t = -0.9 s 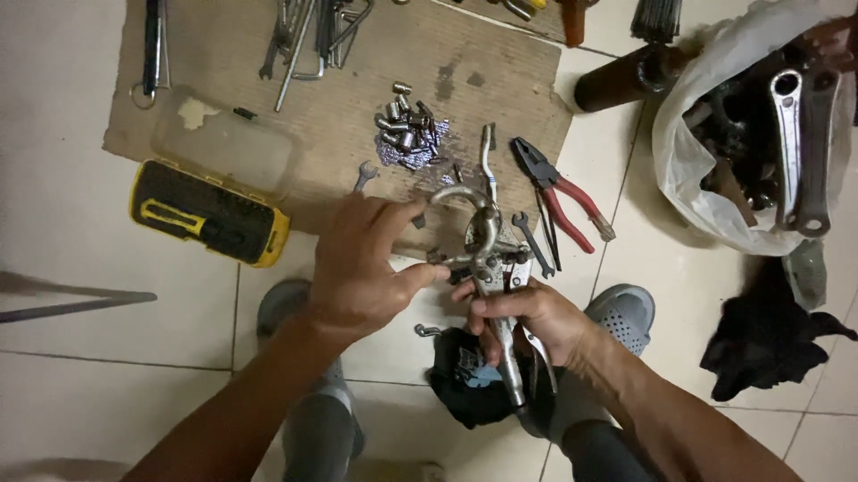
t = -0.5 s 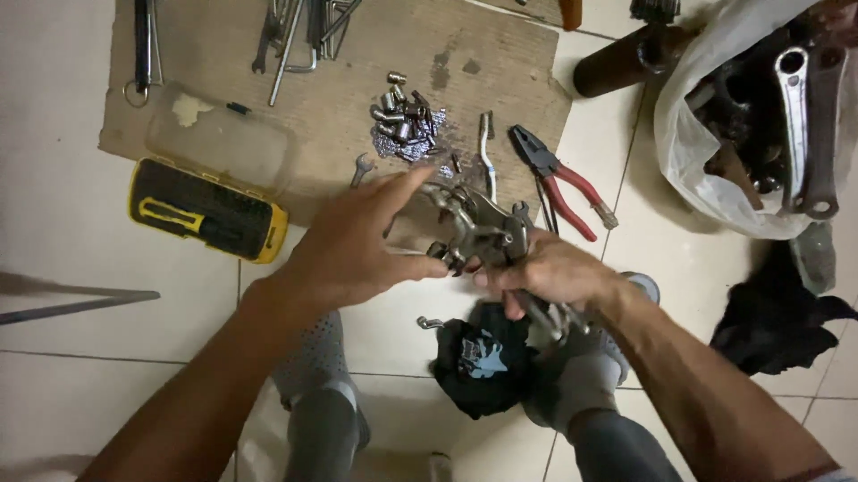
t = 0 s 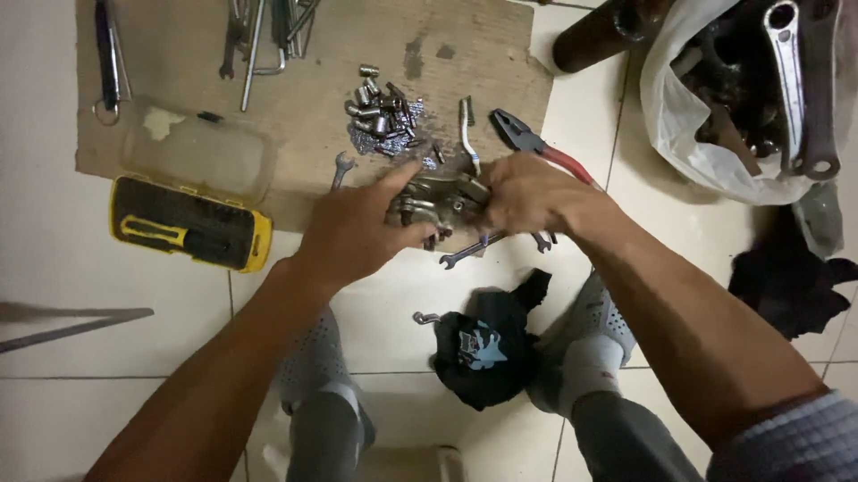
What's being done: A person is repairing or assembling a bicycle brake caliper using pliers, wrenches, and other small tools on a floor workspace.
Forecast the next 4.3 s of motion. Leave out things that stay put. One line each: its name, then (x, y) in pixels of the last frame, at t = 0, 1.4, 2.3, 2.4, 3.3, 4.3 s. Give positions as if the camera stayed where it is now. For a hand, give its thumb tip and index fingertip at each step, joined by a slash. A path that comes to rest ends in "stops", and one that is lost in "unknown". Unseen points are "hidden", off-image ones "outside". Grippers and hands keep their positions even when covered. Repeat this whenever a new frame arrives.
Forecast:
metal bicycle brake caliper: (422, 214) (416, 197) stops
silver locking pliers: (469, 194) (477, 156) stops
small dark open-end wrench: (472, 249) (464, 257) (448, 230) (447, 229) (445, 229) (438, 232)
left hand: (430, 232)/(417, 167) (427, 184)/(389, 155) (424, 183)/(394, 157) stops
right hand: (475, 235)/(478, 219) (471, 254)/(477, 260) (447, 230)/(451, 232) (450, 226)/(452, 232) (450, 229)/(441, 231) (444, 227)/(439, 231)

